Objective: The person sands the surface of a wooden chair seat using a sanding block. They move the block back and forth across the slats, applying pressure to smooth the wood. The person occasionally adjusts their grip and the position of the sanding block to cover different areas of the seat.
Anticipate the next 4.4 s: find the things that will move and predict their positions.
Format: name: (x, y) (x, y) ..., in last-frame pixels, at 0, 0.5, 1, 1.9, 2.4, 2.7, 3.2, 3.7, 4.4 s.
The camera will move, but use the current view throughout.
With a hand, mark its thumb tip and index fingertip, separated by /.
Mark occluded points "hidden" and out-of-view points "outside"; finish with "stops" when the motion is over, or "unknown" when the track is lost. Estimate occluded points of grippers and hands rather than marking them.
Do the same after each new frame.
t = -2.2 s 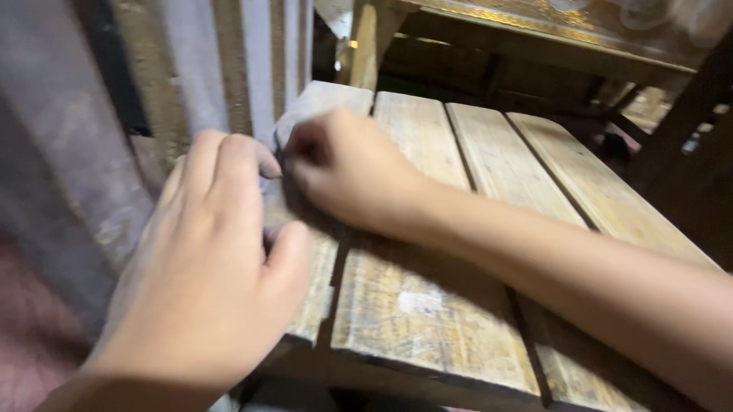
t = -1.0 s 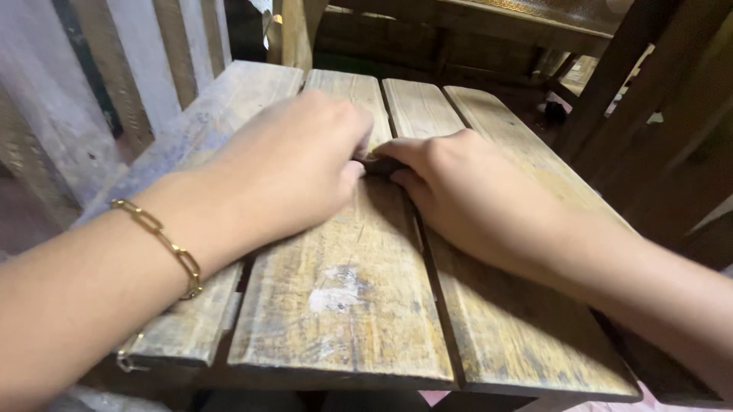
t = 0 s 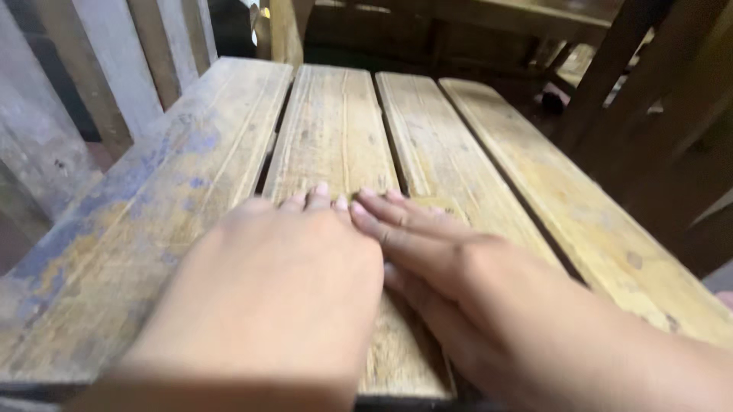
folded tan sandpaper: (357, 201) (364, 104) (356, 150) (358, 82) (352, 186) (367, 127) (359, 118) (358, 111) (248, 83)
left hand: (328, 287)/(309, 274) (330, 108)/(329, 105) (314, 176)/(318, 177) (337, 88)/(328, 87) (293, 207)/(294, 212) (329, 141)/(330, 140) (329, 122)/(327, 115) (321, 146)/(324, 120) (228, 96)/(233, 104)
right hand: (382, 272)/(345, 215) (360, 106)/(355, 113) (369, 169)/(354, 158) (362, 87)/(361, 95) (358, 195)/(339, 180) (373, 135)/(361, 138) (363, 116)/(355, 114) (355, 109)/(348, 103) (270, 90)/(271, 109)

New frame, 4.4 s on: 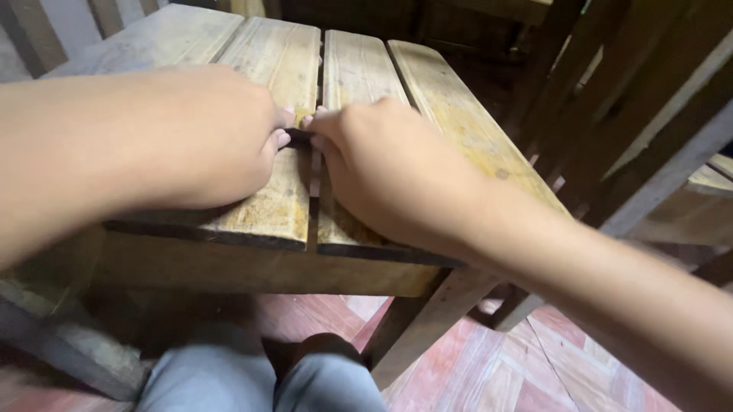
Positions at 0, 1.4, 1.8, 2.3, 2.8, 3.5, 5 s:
folded tan sandpaper: (298, 128) (370, 63) (372, 122) (371, 118) (371, 143) (399, 105) (479, 138)
left hand: (275, 143)/(276, 142) (360, 86)/(359, 63) (350, 157)/(356, 123) (360, 149)/(349, 115) (360, 180)/(350, 139) (378, 134)/(376, 107) (470, 171)/(464, 144)
right hand: (327, 145)/(324, 160) (386, 79)/(376, 63) (394, 162)/(381, 126) (389, 143)/(370, 113) (395, 179)/(376, 147) (411, 129)/(399, 109) (500, 174)/(487, 137)

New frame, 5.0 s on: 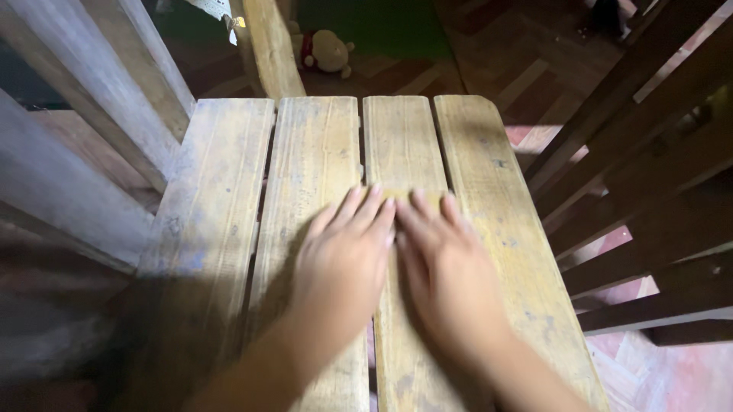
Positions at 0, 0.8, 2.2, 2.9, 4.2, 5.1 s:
folded tan sandpaper: (395, 201) (406, 218) (460, 257) (356, 97) (380, 81) (341, 78)
left hand: (385, 233)/(387, 199) (400, 255)/(400, 216) (407, 266)/(407, 212) (366, 171)/(330, 127) (294, 182)/(288, 147) (280, 168)/(243, 139)
right hand: (406, 243)/(400, 203) (421, 261)/(411, 221) (478, 295)/(468, 244) (377, 112)/(369, 102) (402, 98)/(389, 88) (365, 90)/(355, 80)

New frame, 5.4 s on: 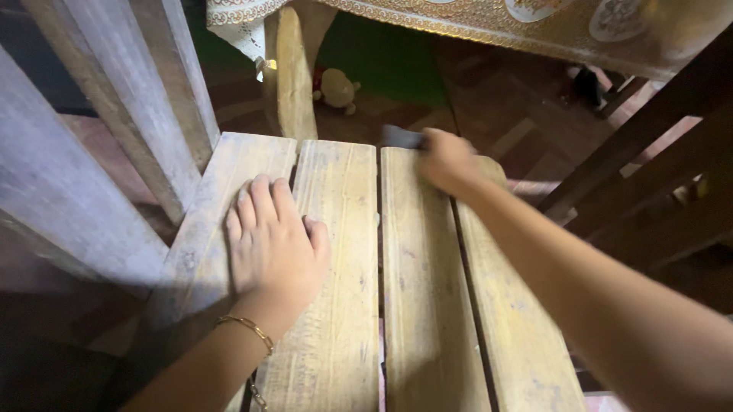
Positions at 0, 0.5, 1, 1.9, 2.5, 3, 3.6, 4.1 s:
folded tan sandpaper: (412, 140) (332, 137) (331, 138) (439, 234) (465, 152) (447, 192) (447, 198) hidden
left hand: (309, 221)/(277, 186) (315, 228)/(276, 187) (320, 218)/(280, 175) (361, 213)/(333, 166) (375, 218)/(348, 172) stops
right hand: (427, 151)/(421, 139) (355, 150)/(345, 138) (369, 149)/(352, 134) (441, 263)/(437, 230) (477, 167)/(471, 166) (446, 213)/(459, 184) (458, 224)/(452, 193) (468, 155)/(474, 143)

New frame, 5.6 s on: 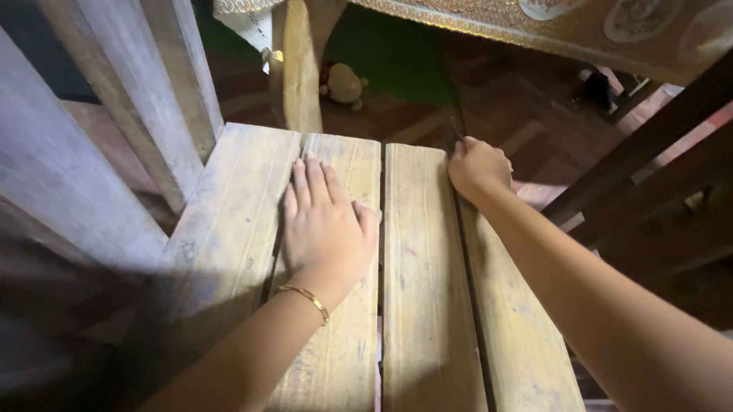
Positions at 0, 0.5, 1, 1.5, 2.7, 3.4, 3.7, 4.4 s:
folded tan sandpaper: (460, 133) (435, 141) (356, 128) (469, 145) (366, 167) (405, 241) (402, 283) (384, 230)
left hand: (358, 205)/(320, 163) (358, 206)/(319, 160) (359, 205)/(319, 156) (360, 208)/(323, 164) (354, 207)/(321, 166) (339, 214)/(329, 179) (339, 219)/(328, 182) (334, 215)/(328, 180)
right hand: (449, 142)/(453, 145) (443, 150)/(439, 145) (365, 135)/(366, 136) (473, 151)/(471, 151) (391, 189)/(377, 168) (415, 271)/(409, 245) (400, 311)/(401, 263) (394, 257)/(386, 221)

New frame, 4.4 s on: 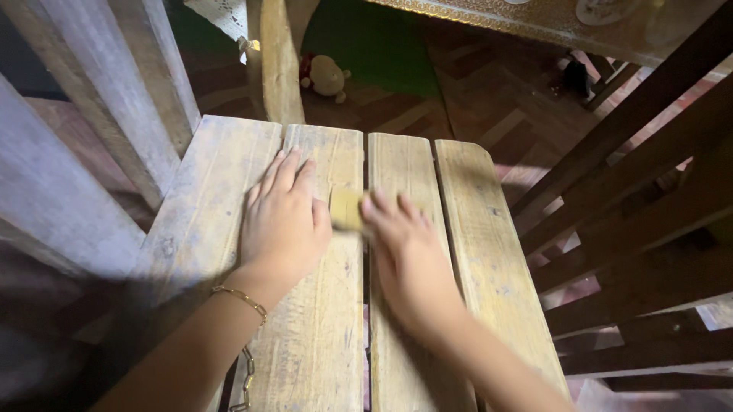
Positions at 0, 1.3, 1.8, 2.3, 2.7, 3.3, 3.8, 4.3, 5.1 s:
folded tan sandpaper: (364, 212) (374, 296) (370, 139) (380, 283) (367, 139) (383, 289) (377, 131) (403, 305) (380, 166)
right hand: (375, 238)/(366, 203) (374, 322)/(372, 268) (374, 154)/(377, 128) (380, 309)/(380, 258) (372, 152)/(373, 130) (388, 338)/(379, 278) (385, 149)/(376, 135) (406, 331)/(395, 283) (405, 190)/(390, 168)

